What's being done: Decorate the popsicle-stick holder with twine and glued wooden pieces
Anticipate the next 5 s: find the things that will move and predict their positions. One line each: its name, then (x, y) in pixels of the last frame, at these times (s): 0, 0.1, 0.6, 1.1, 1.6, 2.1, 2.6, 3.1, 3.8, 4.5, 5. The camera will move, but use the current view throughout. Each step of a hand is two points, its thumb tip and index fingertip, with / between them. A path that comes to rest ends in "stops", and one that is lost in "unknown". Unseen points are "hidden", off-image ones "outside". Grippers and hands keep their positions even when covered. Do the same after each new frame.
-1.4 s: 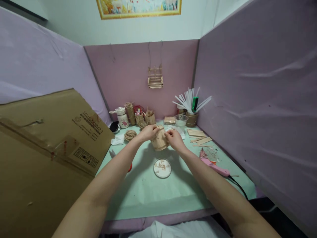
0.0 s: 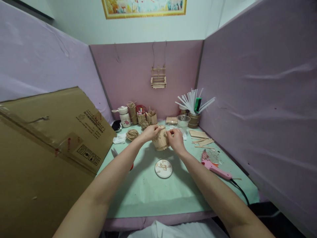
left hand: (161, 128)/(159, 133) (161, 128)/(159, 133) (162, 127)/(160, 133) (162, 128)/(160, 133) (162, 127)/(159, 134) (162, 128)/(159, 134) (161, 128)/(158, 134) (161, 130)/(159, 135) (165, 132)/(163, 136) (149, 138)/(149, 143) (153, 148)/(152, 144)
right hand: (168, 131)/(167, 134) (169, 130)/(168, 132) (166, 132)/(165, 133) (165, 132)/(164, 135) (168, 132)/(165, 133) (166, 133)/(163, 134) (167, 131)/(165, 133) (165, 134)/(167, 136) (199, 137)/(198, 142) (184, 189)/(189, 197) unknown

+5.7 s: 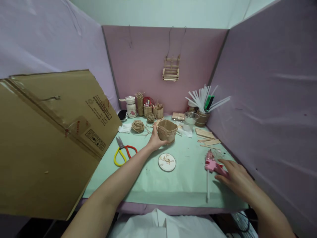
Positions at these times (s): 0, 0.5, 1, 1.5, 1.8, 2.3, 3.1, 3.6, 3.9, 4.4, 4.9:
popsicle-stick holder: (167, 131) (168, 132) (169, 134) (170, 137) (172, 135) stops
small dark twine ball: (151, 118) (151, 118) (151, 118) (151, 118) (151, 118) (151, 118) (149, 109) (134, 104) (136, 121) (145, 135) (148, 135)
loose light twine ball: (138, 126) (138, 126) (138, 126) (138, 126) (137, 127) (131, 123) stops
right hand: (215, 171)/(214, 160) (218, 167)/(220, 163) (191, 147)/(196, 136) (171, 133)/(172, 128) (178, 131)/(177, 129) (180, 132)/(177, 131) (184, 130)/(182, 130) (162, 133)/(164, 125) (149, 136)/(147, 138) (167, 133)/(165, 134) (168, 134)/(166, 136)

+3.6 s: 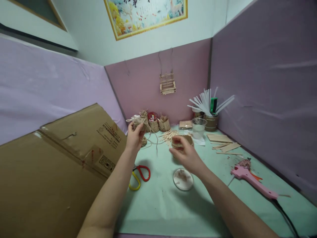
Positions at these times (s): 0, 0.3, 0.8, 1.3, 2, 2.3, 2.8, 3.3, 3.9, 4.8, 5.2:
small dark twine ball: (139, 124) (144, 139) (155, 152) (157, 151) stops
round white lid with wooden pieces: (183, 179) (183, 179) (183, 179) (184, 180) (154, 164) (142, 152) stops
left hand: (143, 123)/(137, 121) (146, 136)/(142, 135) (158, 158)/(152, 141) (172, 172)/(175, 172) (146, 166)/(149, 162) (137, 154)/(138, 153) (176, 179)/(180, 172) (159, 168)/(161, 158) (183, 168)/(183, 173) (191, 177)/(190, 177) (188, 181)/(192, 180)
right hand: (170, 149)/(171, 140) (158, 153)/(157, 156) (175, 147)/(174, 149) (177, 148)/(176, 150) (181, 160)/(178, 162) (177, 170)/(175, 173) (185, 179)/(182, 182) (218, 175)/(220, 183) (186, 178)/(180, 181) (186, 168)/(191, 163) (186, 168)/(190, 165)

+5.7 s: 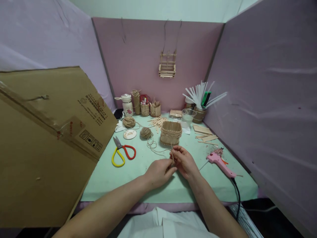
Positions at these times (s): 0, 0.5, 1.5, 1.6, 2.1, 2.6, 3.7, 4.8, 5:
left hand: (175, 167)/(174, 170) (171, 153)/(170, 155) (172, 158)/(170, 156) (170, 157)/(168, 155) (167, 158)/(166, 157) unknown
right hand: (172, 150)/(175, 148) (167, 153)/(171, 150) (175, 149)/(176, 147) (177, 148)/(178, 147) (186, 145)/(188, 143) (185, 142)/(185, 141) (180, 134)/(178, 135) stops

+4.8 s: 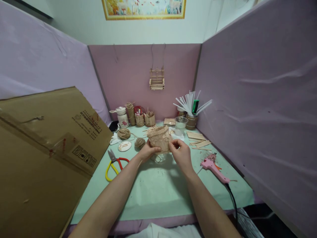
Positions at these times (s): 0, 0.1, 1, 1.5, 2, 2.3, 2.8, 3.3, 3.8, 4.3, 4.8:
popsicle-stick holder: (159, 139) (160, 140) (161, 141) (165, 138) (168, 138) (168, 139) (170, 138) (168, 140) (167, 140) (163, 142) (163, 142)
left hand: (162, 149)/(159, 138) (162, 149)/(158, 138) (160, 151)/(160, 140) (162, 142)/(159, 137) unknown
right hand: (171, 143)/(170, 146) (171, 143)/(170, 146) (168, 143)/(171, 135) (168, 140)/(169, 138) (169, 139)/(172, 138) (170, 139)/(173, 139) (171, 140)/(173, 139) (170, 141)/(172, 139) (169, 141)/(169, 141) (165, 143)/(167, 142) (164, 144)/(167, 142)

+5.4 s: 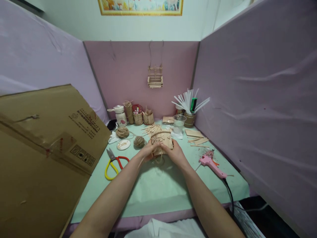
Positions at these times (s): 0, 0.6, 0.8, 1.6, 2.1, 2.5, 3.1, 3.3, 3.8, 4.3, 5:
pink hot glue gun: (212, 166) (212, 166) (212, 166) (209, 162) (195, 152) (182, 152) (181, 152) (181, 152) (182, 152) (182, 153) (194, 154)
left hand: (164, 141)/(159, 137) (162, 141)/(149, 134) (163, 142)/(150, 133) (164, 144)/(154, 136) (166, 146)/(154, 137) stops
right hand: (161, 144)/(166, 139) (162, 145)/(165, 138) (165, 145)/(169, 138) (205, 162)/(210, 165) (198, 156)/(191, 157) (186, 156)/(179, 158) (185, 156)/(179, 157) (185, 156)/(179, 158) (185, 156)/(179, 155) (186, 157)/(179, 156) (197, 157)/(193, 155)

